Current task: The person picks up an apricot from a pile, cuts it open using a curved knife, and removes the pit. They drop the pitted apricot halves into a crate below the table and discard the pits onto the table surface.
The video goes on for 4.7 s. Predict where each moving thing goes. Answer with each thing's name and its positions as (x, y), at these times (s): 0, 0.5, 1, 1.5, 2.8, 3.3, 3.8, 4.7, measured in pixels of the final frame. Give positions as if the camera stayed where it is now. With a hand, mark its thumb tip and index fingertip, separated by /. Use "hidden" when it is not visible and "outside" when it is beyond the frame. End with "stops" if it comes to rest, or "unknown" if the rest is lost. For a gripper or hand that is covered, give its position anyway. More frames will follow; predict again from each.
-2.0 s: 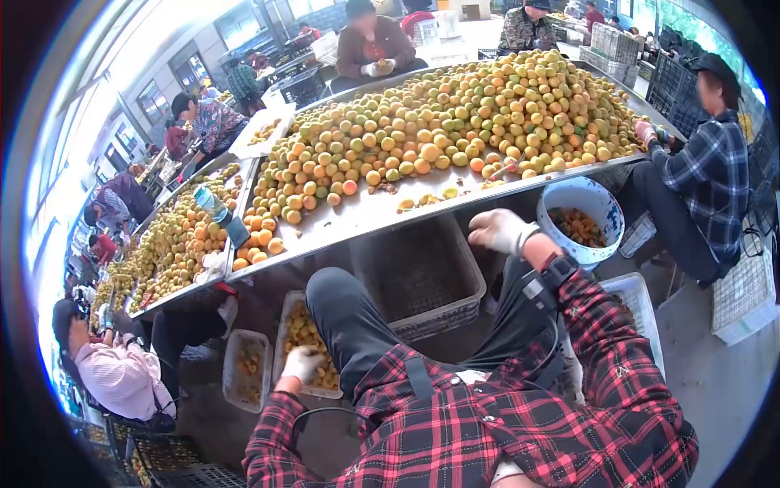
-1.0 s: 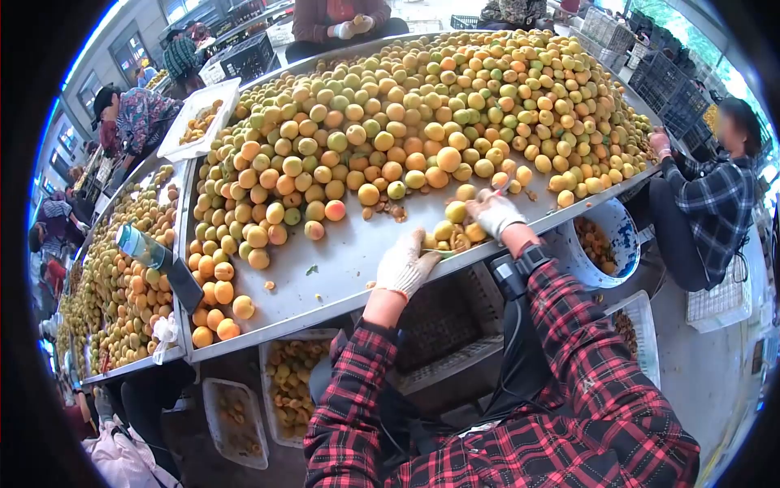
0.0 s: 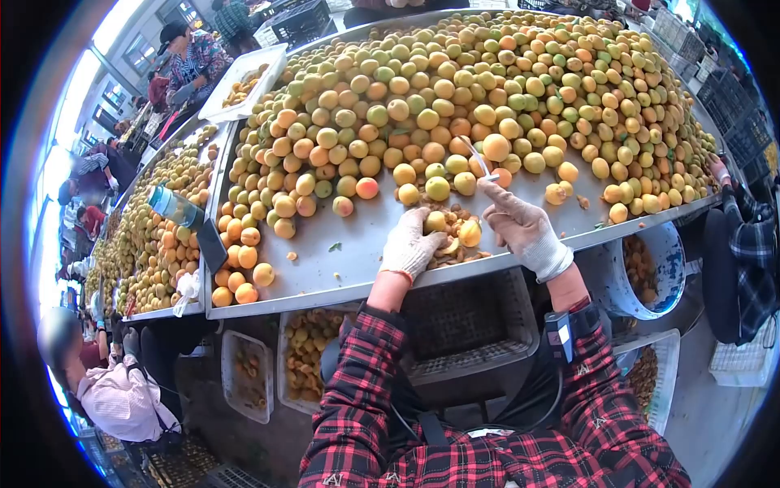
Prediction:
curved knife with red handle: (486, 174) (489, 188) (451, 191) (455, 185) (421, 201) (445, 195) (439, 215) (424, 229)
yellow apricot: (436, 222) (423, 212) (412, 204) (422, 204) (420, 224) (419, 204) (415, 210) (415, 222)
left hand: (442, 237)/(428, 212) (426, 219)/(422, 199) (426, 219)/(408, 184) (420, 208)/(414, 183) (402, 207)/(417, 213) (411, 196)/(425, 188) (407, 203)/(430, 198) (421, 216)/(425, 199)
right hand: (493, 223)/(480, 189) (486, 213)/(481, 193) (457, 204)/(446, 197) (457, 195)/(451, 203) (428, 222)/(421, 202) (449, 210)/(447, 213) (448, 221)/(451, 245) (424, 245)/(432, 245)

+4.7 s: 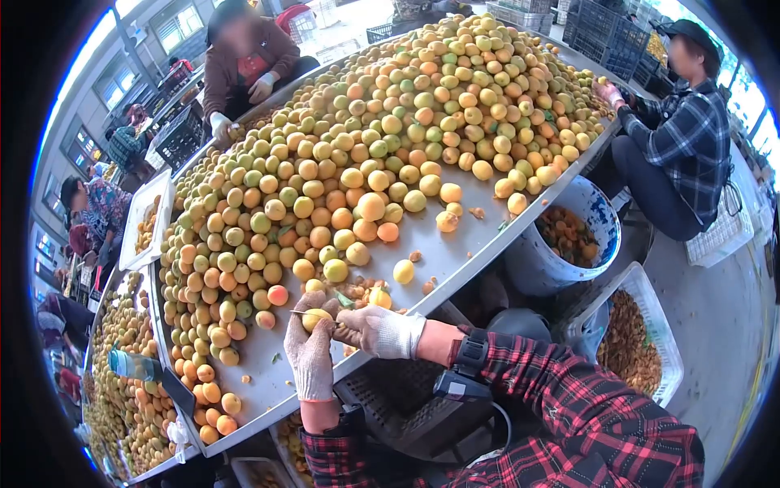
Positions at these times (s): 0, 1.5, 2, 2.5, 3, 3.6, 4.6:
curved knife with red handle: (329, 321) (306, 314) (335, 291) (335, 310) (385, 230) (389, 226) (358, 258)
yellow apricot: (316, 321) (308, 317) (284, 318) (295, 318) (359, 324) (372, 324) (381, 340)
left hand: (317, 315)/(317, 296) (314, 310)/(309, 298) (304, 312)/(280, 299) (303, 316)/(280, 286) (333, 307)/(359, 295) (342, 310)/(361, 303) (369, 313)/(381, 315)
right hand: (334, 336)/(344, 331) (324, 326)/(333, 349) (332, 305)/(338, 312) (340, 315)/(339, 323) (367, 223)/(359, 237) (362, 242)/(357, 242) (343, 272)/(349, 291)

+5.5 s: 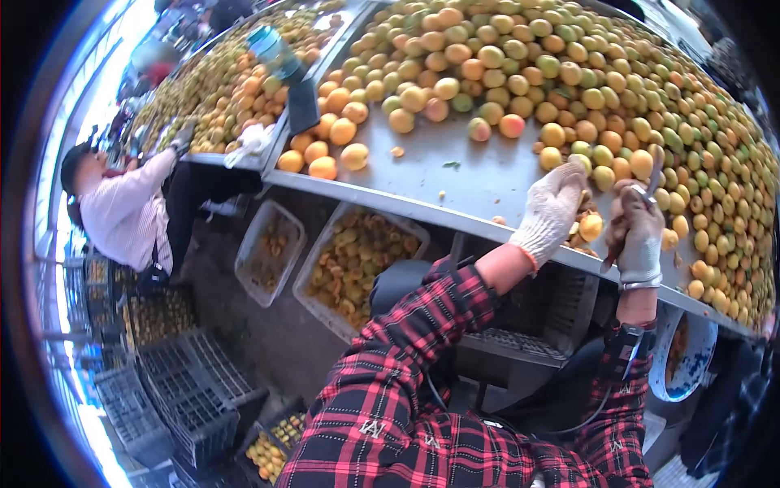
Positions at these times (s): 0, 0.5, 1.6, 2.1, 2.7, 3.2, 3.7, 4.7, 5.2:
curved knife with red handle: (646, 195) (610, 197) hidden (616, 196) (626, 193) (628, 200) (646, 196) (613, 204) (593, 208)
yellow-orange apricot: (591, 227) hidden hidden hidden (590, 173) (589, 166) (592, 179) (600, 205) (594, 187)
left hand: (577, 174)/(582, 165) (594, 208)/(612, 171) (593, 239)/(599, 242) (591, 227)/(609, 180) (595, 178)/(591, 155) (591, 163)/(594, 140) (605, 203)/(598, 149) (600, 200)/(605, 178) (598, 175)/(603, 177)
right hand: (630, 186)/(619, 187) (593, 204)/(580, 213) (591, 231)/(597, 227) (597, 200)/(590, 202) (629, 195)/(622, 184) (609, 202)/(604, 194) (627, 195)/(629, 193) (611, 234)/(594, 247) (582, 223)/(587, 213)

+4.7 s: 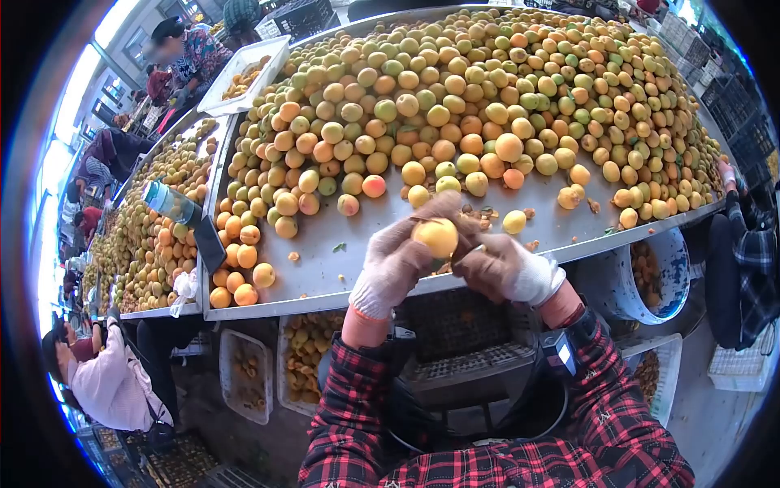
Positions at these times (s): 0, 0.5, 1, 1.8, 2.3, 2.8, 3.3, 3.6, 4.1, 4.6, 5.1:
curved knife with red handle: (467, 217) (447, 234) (450, 234) (449, 225) (451, 227) (477, 206) (485, 200) (483, 206) (480, 216) (488, 205) (472, 216)
yellow-orange apricot: (435, 238) (433, 219) (432, 216) (428, 220) (368, 203) (458, 233) (415, 215) (424, 219) (455, 233) (467, 219) hidden
left hand: (416, 244)/(439, 205) (421, 213)/(445, 200) (434, 223)/(444, 200) (442, 222)/(429, 196) (381, 199)/(372, 179) (470, 241)/(464, 194) (395, 203)/(418, 182) (405, 207)/(426, 186) (443, 220)/(454, 201) (457, 227)/(454, 189) (441, 220)/(445, 203)
right hand: (466, 252)/(461, 270) (441, 254)/(444, 241) (440, 252)/(438, 234) (434, 253)/(436, 232) (442, 246)/(441, 248) (469, 212)/(462, 225) (490, 201)/(464, 214) (465, 226)/(451, 236) (467, 220)/(463, 245) (462, 217)/(459, 234) (452, 214)/(443, 230)

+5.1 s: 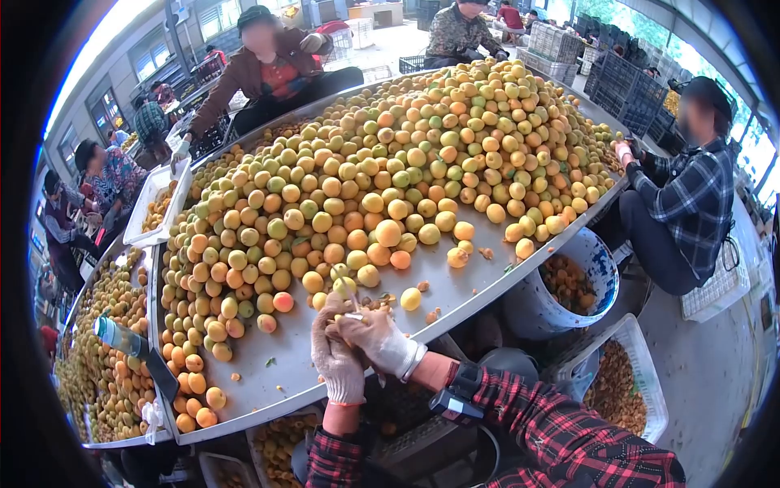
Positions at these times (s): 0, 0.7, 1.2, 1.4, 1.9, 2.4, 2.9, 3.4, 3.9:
curved knife with red handle: (357, 314) (415, 279) (380, 291) (366, 300) (362, 307) (355, 310) (355, 324) (352, 324) (353, 339)
yellow-green apricot: (411, 299) (407, 301) (366, 310) (351, 320) (351, 326) (348, 333) (333, 325) (333, 320) (324, 330)
left hand: (333, 324)/(334, 308) (338, 327)/(325, 306) (361, 327)/(343, 303) (358, 325)/(345, 300) (355, 335)/(349, 309) (358, 338)/(350, 320) (339, 334)/(334, 308) (331, 327)/(329, 301) (326, 329)/(317, 302)
right hand: (339, 318)/(338, 332) (402, 290)/(404, 279) (368, 308)/(362, 304) (358, 308)/(352, 305) (362, 306)/(346, 303) (353, 317)/(344, 314) (356, 327)/(361, 345) (349, 340)/(351, 341) (342, 352)/(343, 343)

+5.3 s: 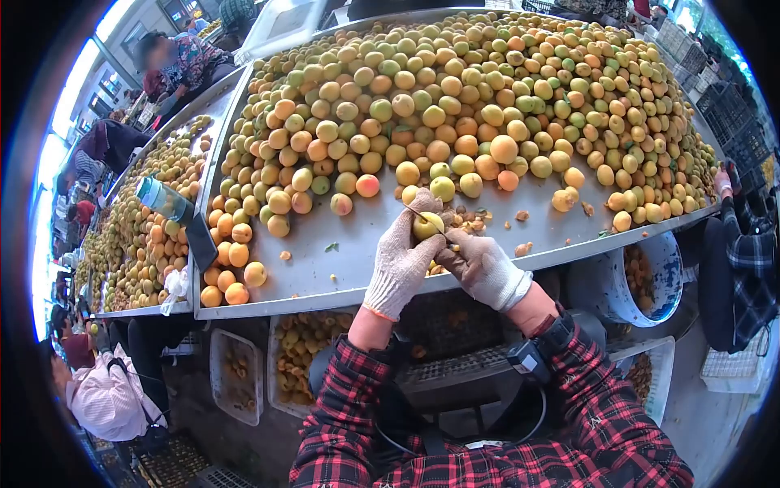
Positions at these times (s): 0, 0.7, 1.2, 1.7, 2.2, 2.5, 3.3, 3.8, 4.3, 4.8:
curved knife with red handle: (446, 239) (467, 223) (467, 207) (469, 211) (483, 208) (478, 225) (478, 211) (485, 208) (487, 207) (493, 212)
yellow-green apricot: (428, 227) (424, 221) (460, 238) (436, 228) (413, 218) (416, 215) (459, 222) (454, 218) (449, 215) (455, 228)
left hand: (434, 233)/(433, 202) (440, 231)/(426, 187) (472, 251)/(454, 199) (446, 216)/(445, 194) (385, 202)/(421, 191) (406, 208)/(418, 187) (442, 225)/(449, 191) (465, 241)/(461, 199) (453, 222)/(459, 212) (469, 240)/(459, 235)
right hand: (436, 255)/(438, 242) (460, 230)/(450, 236) (464, 211)/(453, 231) (447, 215)/(444, 227) (463, 226)/(458, 221) (465, 250)/(455, 244) (453, 228)/(451, 232) (461, 215)/(452, 228) (459, 210)/(450, 200) (466, 218)/(457, 217)

